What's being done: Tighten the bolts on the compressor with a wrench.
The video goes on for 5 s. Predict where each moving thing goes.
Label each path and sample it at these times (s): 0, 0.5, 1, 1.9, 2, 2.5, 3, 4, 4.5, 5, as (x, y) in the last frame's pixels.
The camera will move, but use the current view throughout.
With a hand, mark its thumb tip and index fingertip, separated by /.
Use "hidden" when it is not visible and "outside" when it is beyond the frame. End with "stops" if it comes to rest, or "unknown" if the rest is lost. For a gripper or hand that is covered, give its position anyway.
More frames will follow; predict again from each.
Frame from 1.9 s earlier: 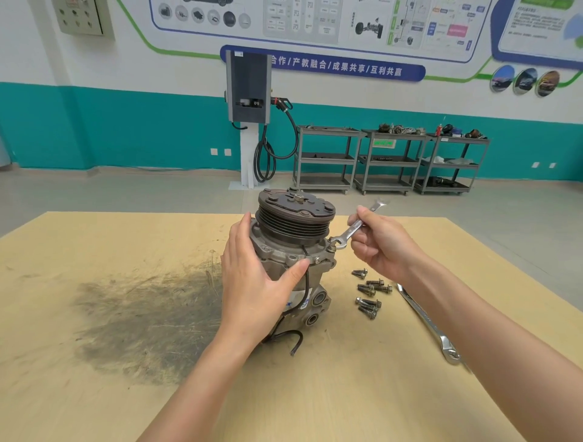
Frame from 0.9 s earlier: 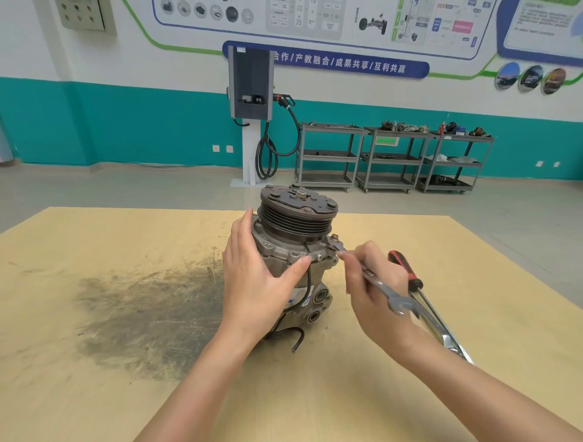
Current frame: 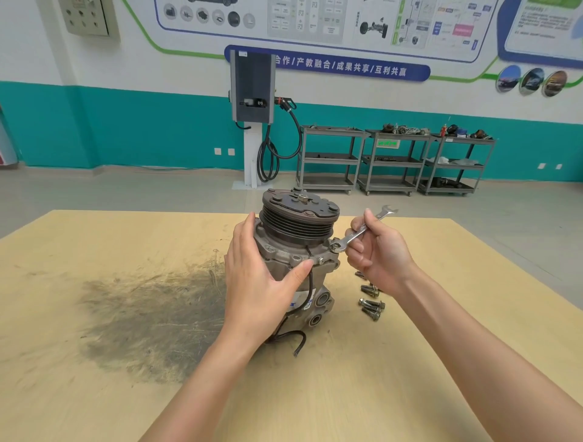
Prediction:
silver open-end wrench: (363, 229) (391, 257) (385, 233) (357, 239) (365, 245) (390, 269) (388, 235) (353, 234) (338, 290) (411, 233)
right hand: (365, 212)/(355, 230) (364, 237)/(363, 257) (386, 216)/(369, 234) (357, 226)/(353, 237) (367, 232)/(359, 243) (372, 249)/(361, 263) (388, 222)/(371, 237) (350, 220)/(346, 232) (329, 265)/(332, 272) (401, 222)/(386, 237)

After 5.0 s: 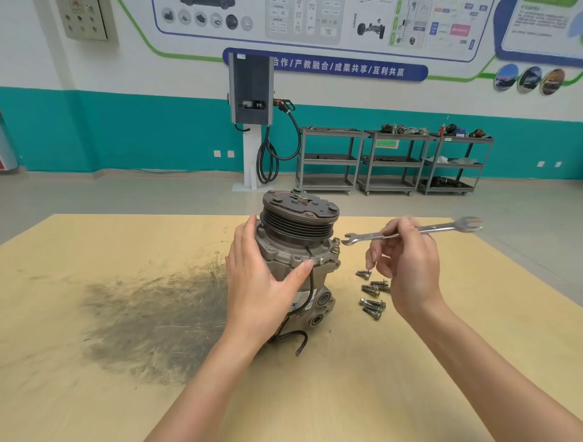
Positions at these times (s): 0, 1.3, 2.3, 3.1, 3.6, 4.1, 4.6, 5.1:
silver open-end wrench: (410, 231) (364, 229) (368, 265) (389, 233) (372, 234) (361, 232) (354, 224) (376, 241)
right hand: (400, 221)/(385, 236) (362, 215)/(356, 231) (341, 244)/(345, 256) (378, 227)/(370, 237) (370, 225)/(362, 236) (357, 223)/(353, 234) (350, 212)/(347, 225) (371, 228)/(362, 240)

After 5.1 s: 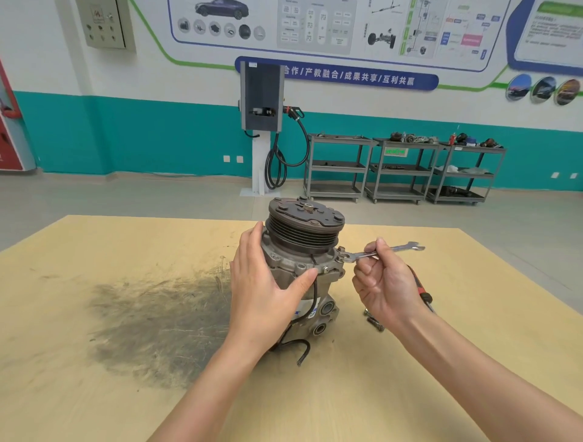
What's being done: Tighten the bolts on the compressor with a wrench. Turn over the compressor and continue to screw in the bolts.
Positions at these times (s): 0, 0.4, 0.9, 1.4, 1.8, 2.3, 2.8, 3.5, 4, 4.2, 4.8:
gray metal compressor with pulley: (301, 273) (300, 274) (300, 274) (299, 274) (299, 273) (298, 273) (295, 275) (295, 275) (289, 271) stops
silver open-end wrench: (381, 252) (404, 262) (329, 297) (417, 274) (411, 317) (410, 336) (419, 344) (403, 312) stops
left hand: (318, 267)/(264, 216) (319, 268)/(264, 216) (321, 271)/(267, 217) (318, 268)/(263, 216) (317, 268)/(265, 216) (305, 282)/(249, 218) (280, 321)/(244, 257) (298, 328)/(258, 269) (305, 337)/(239, 275) (298, 327)/(248, 270) (290, 323)/(247, 279)
right hand: (377, 238)/(368, 250) (380, 241)/(368, 260) (341, 271)/(340, 280) (395, 265)/(395, 273) (416, 309)/(398, 306) (421, 324)/(402, 331) (397, 294)/(387, 292) (290, 322)/(335, 278) (309, 291)/(304, 258) (306, 300)/(304, 258) (305, 310)/(305, 260)

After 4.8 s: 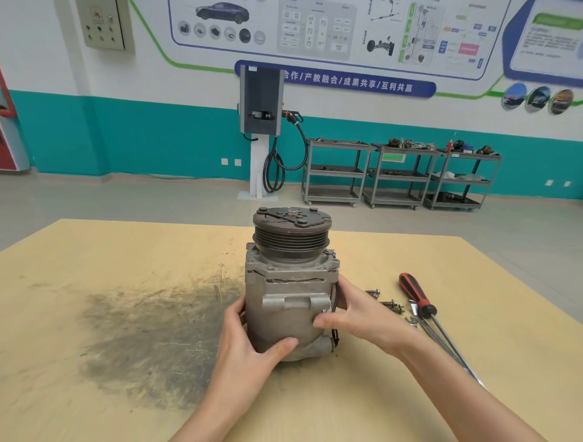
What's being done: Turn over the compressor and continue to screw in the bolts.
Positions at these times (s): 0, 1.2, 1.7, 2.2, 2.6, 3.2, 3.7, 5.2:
short hex-head bolt: hidden (378, 334) (382, 272) (343, 249) (337, 247) (333, 253) (334, 253) (327, 252)
left hand: (294, 339)/(248, 291) (284, 347)/(250, 291) (286, 347)/(250, 290) (285, 347)/(248, 291) (285, 348)/(251, 295) (284, 344)/(251, 291) (284, 346)/(251, 292) (282, 335)/(250, 287)
right hand: (309, 325)/(308, 271) (375, 333)/(375, 329) (385, 268)/(383, 262) (342, 240)/(342, 234) (336, 239)/(339, 233) (333, 250)/(333, 248) (336, 250)/(328, 249) (325, 248)/(327, 250)

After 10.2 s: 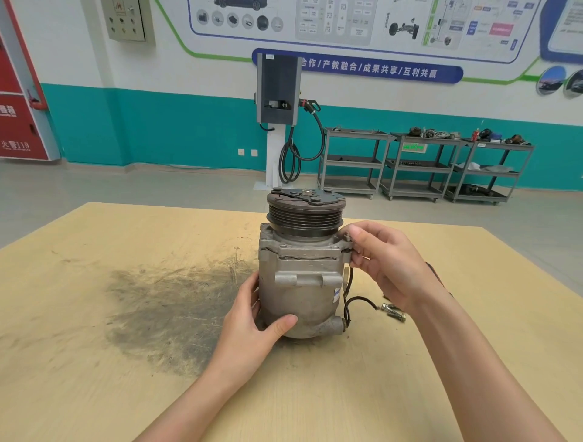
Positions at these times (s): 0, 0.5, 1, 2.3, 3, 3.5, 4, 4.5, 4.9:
left hand: (297, 320)/(265, 266) (296, 318)/(264, 266) (297, 320)/(263, 268) (297, 320)/(265, 266) (295, 315)/(264, 268) (293, 313)/(262, 269) (294, 309)/(264, 271) (302, 307)/(267, 267) (309, 318)/(268, 266)
right hand: (347, 230)/(336, 234) (348, 233)/(336, 234) (351, 234)/(337, 236) (340, 235)/(340, 235) (348, 234)/(338, 234) (339, 236)/(337, 235) (335, 232)/(337, 232) (338, 230)/(340, 230) (340, 228)/(340, 231)

